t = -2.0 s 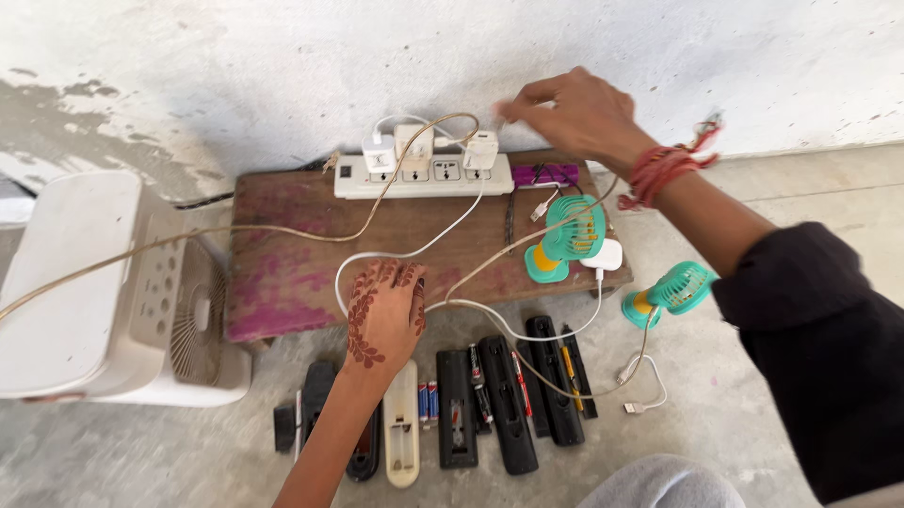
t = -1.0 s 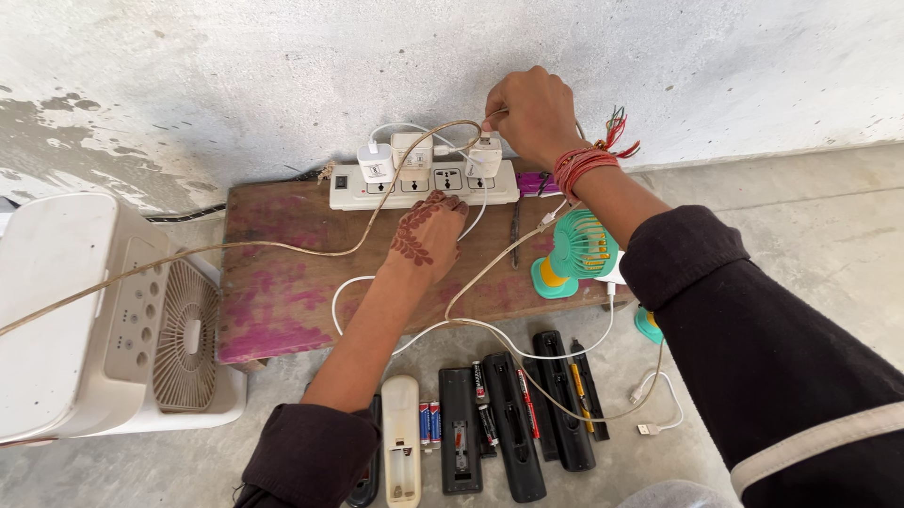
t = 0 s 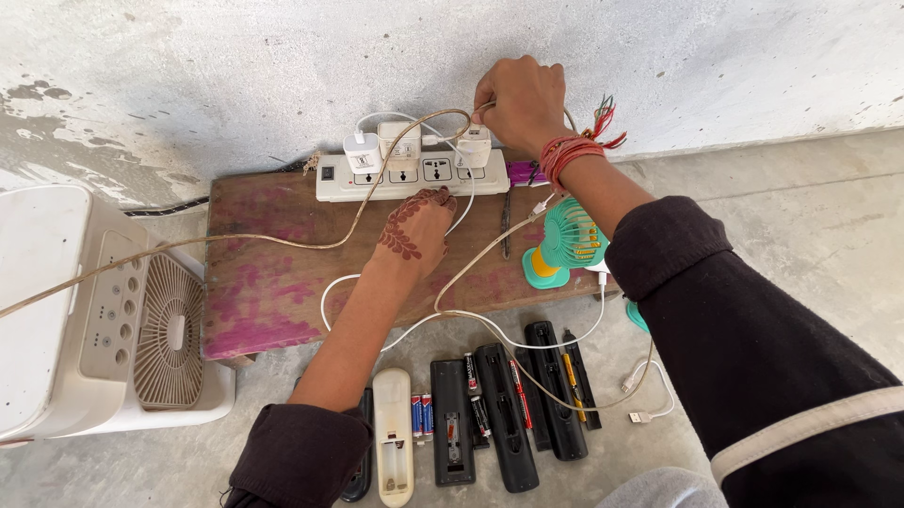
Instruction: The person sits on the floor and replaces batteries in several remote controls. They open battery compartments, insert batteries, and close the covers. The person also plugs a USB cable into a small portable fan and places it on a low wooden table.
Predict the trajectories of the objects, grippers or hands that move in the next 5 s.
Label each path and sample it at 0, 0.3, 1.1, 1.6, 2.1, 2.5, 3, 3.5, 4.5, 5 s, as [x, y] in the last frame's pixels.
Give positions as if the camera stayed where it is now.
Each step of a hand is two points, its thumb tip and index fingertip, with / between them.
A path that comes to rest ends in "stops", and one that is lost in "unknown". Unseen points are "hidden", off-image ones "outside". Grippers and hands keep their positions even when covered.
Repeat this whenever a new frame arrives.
white USB wall charger: [473, 147] [473, 147] [467, 147] [473, 140] [467, 136] [433, 174] [368, 159] [299, 306] [255, 316] [288, 325]
beige USB fan cable: [469, 267] [467, 266] [460, 266] [459, 261] [445, 268] [428, 282] [408, 302] [375, 363] [376, 391] [410, 454]
left hand: [438, 240]/[442, 212] [438, 242]/[441, 213] [436, 244]/[437, 212] [435, 245]/[434, 215] [435, 173]/[420, 155] [411, 166]/[436, 168] [357, 162]/[352, 131] [322, 321]/[283, 262] [231, 321]/[253, 280] [317, 352]/[277, 278]
right hand: [475, 114]/[480, 113] [477, 117]/[479, 117] [477, 127]/[474, 118] [479, 114]/[480, 107] [496, 108]/[488, 97] [448, 137]/[438, 121] [395, 128]/[385, 116] [357, 289]/[344, 275] [382, 279]/[387, 267] [370, 295]/[364, 284]

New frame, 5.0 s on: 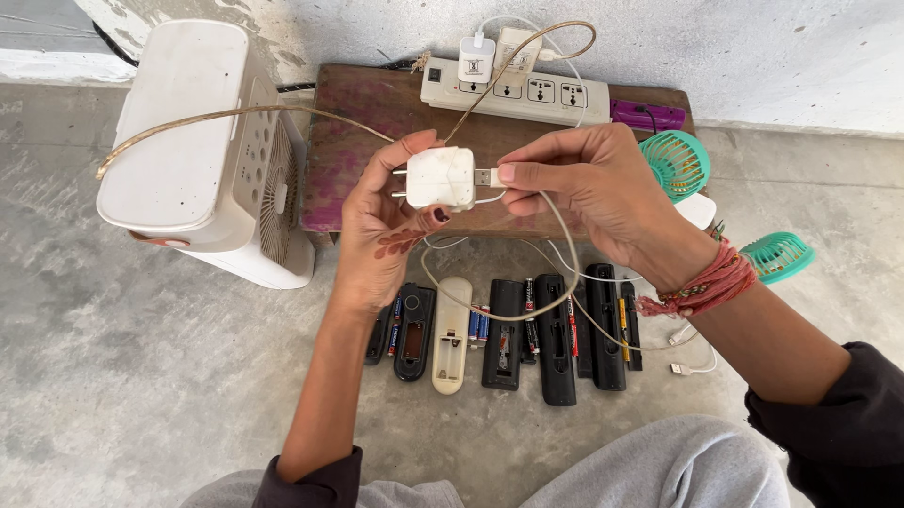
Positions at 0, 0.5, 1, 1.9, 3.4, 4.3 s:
white USB wall charger: [439, 179] [458, 187] [458, 185] [461, 195] [620, 46] [589, 74]
beige USB fan cable: [516, 317] [526, 323] [523, 320] [497, 264] [523, 197] [526, 199]
left hand: [455, 212]/[430, 141] [475, 219]/[453, 151] [476, 216]/[454, 153] [460, 206]/[459, 163] [479, 229]/[474, 200] [476, 230]/[473, 201]
right hand: [512, 170]/[503, 162] [522, 181]/[514, 170] [522, 176]/[514, 167] [523, 195]/[504, 190] [629, 52]/[653, 45] [602, 70]/[615, 64]

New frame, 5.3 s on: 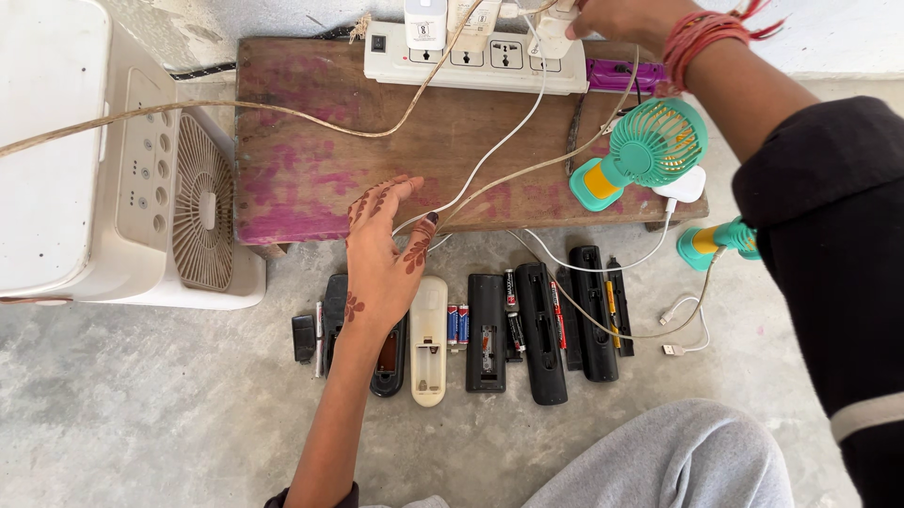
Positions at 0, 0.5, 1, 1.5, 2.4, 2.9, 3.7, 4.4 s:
beige USB fan cable: [501, 181] [493, 194] [493, 194] [493, 194] [493, 194] [493, 194] [467, 186] [324, 267]
teal and yellow portable fan: [718, 241] [718, 241] [718, 241] [718, 241] [697, 248] [698, 254] [750, 269] [545, 196]
left hand: [427, 218]/[421, 180] [429, 220]/[421, 183] [496, 278]/[504, 237] [514, 325]/[543, 292] [538, 338]/[556, 317] [516, 325]/[532, 301] [573, 376]/[598, 348] [237, 166]/[216, 94]
right hand: [566, 28]/[584, 16] [668, 39]/[685, 10] [681, 330]/[689, 303] [714, 279]/[772, 253] [667, 253]/[742, 229] [663, 259]/[758, 229] [724, 273]/[828, 257] [505, 215]/[597, 125]

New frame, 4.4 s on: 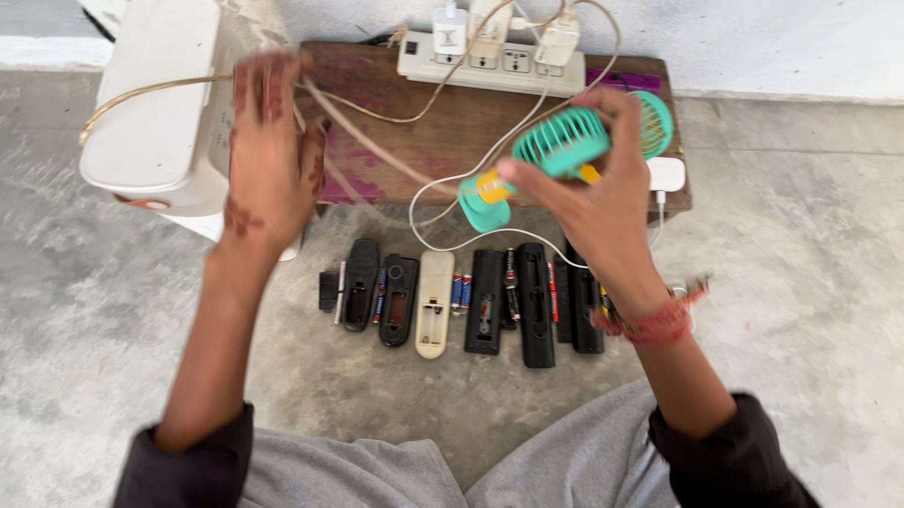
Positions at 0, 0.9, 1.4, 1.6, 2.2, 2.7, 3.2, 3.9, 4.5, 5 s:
teal and yellow portable fan: [537, 159] [448, 111] [443, 117] stops
left hand: [306, 127]/[301, 71] [328, 140]/[306, 71] [342, 200]/[334, 163] [392, 266]/[377, 243] [431, 298]/[403, 240] [431, 300]/[401, 253] [439, 282]/[427, 244] [476, 291]/[462, 257] [532, 277]/[516, 243] [528, 301]/[509, 264]
right hand: [503, 164]/[574, 101] [422, 135]/[472, 58] [499, 164]/[527, 126] [528, 246]/[539, 235] [447, 290]/[453, 250] [436, 306]/[439, 263] [486, 275]/[485, 243] [533, 286]/[534, 257] [576, 261]/[575, 237] [598, 299]/[595, 288]

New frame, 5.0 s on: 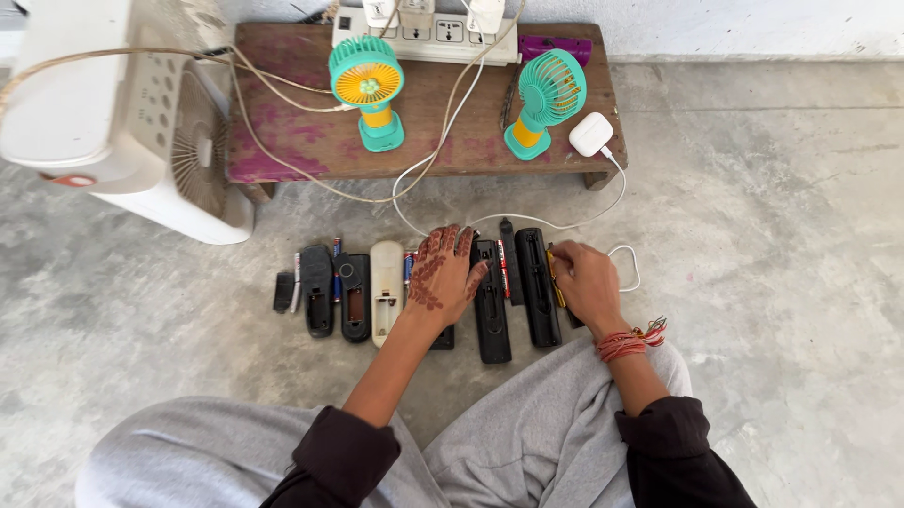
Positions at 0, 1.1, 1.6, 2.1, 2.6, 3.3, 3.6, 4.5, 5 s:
long black remote control: [537, 286] [528, 267] [481, 288] [466, 284] [469, 332] [476, 326] [472, 328] [477, 329] [452, 312]
yellow battery: [559, 295] [559, 295] [562, 281] [556, 269] [525, 295] [502, 318] [485, 324] [479, 326] [452, 308]
left hand: [485, 263]/[466, 229] [509, 294]/[508, 269] [476, 267]/[496, 266] [457, 262]/[480, 265] [455, 304]/[483, 316] [461, 301]/[487, 314] [459, 302]/[486, 316] [471, 311]/[486, 316] [460, 303]/[464, 306]
right hand: [555, 257]/[552, 247] [531, 316]/[537, 297] [558, 290]/[571, 283] [553, 273]/[564, 274] [541, 303]/[529, 289] [520, 307]/[510, 309] [492, 335]/[501, 326] [480, 342]/[500, 295] [546, 293]/[552, 286]

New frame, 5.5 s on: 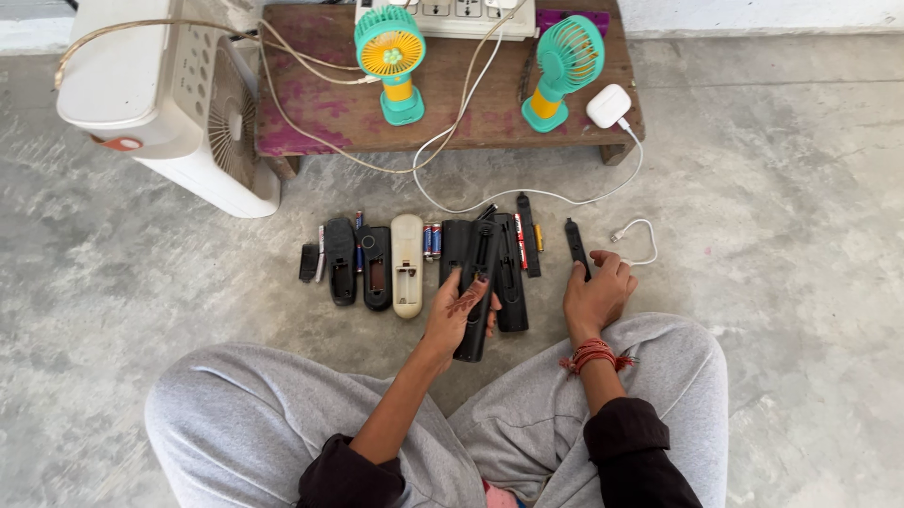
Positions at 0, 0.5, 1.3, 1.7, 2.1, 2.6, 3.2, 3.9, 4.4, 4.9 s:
long black remote control: [476, 291] [483, 294] [478, 288] [485, 293] [490, 305] [491, 309] [475, 295] [467, 295] [476, 296] [487, 309]
yellow battery: [476, 286] [484, 291] [479, 289] [487, 296] [492, 308] [487, 313] hidden hidden [476, 296] hidden
yellow battery: [538, 237] [538, 237] [543, 260] [509, 265] [508, 266] [510, 270] [486, 254] [476, 253] [489, 258] [510, 269]
narrow black battery cover: [576, 247] [576, 247] [576, 247] [576, 247] [576, 247] [576, 247] [576, 255] [564, 262] [522, 275] [514, 273]
left hand: [483, 275]/[488, 282] [503, 296]/[495, 281] [474, 273]/[490, 275] [478, 276]/[500, 280] [489, 283]/[506, 289] [495, 286]/[505, 296] [476, 268]/[487, 299] [469, 269]/[479, 292] [454, 264]/[489, 298] [500, 300]/[501, 306]
right hand: [578, 265]/[594, 256] [549, 261]/[546, 231] [535, 264]/[536, 253] [509, 280]/[516, 269] [505, 283]/[511, 265] [501, 283]/[520, 243] [572, 270]/[590, 261] [548, 274]/[577, 274] [536, 268]/[532, 252] [530, 271]/[528, 246]

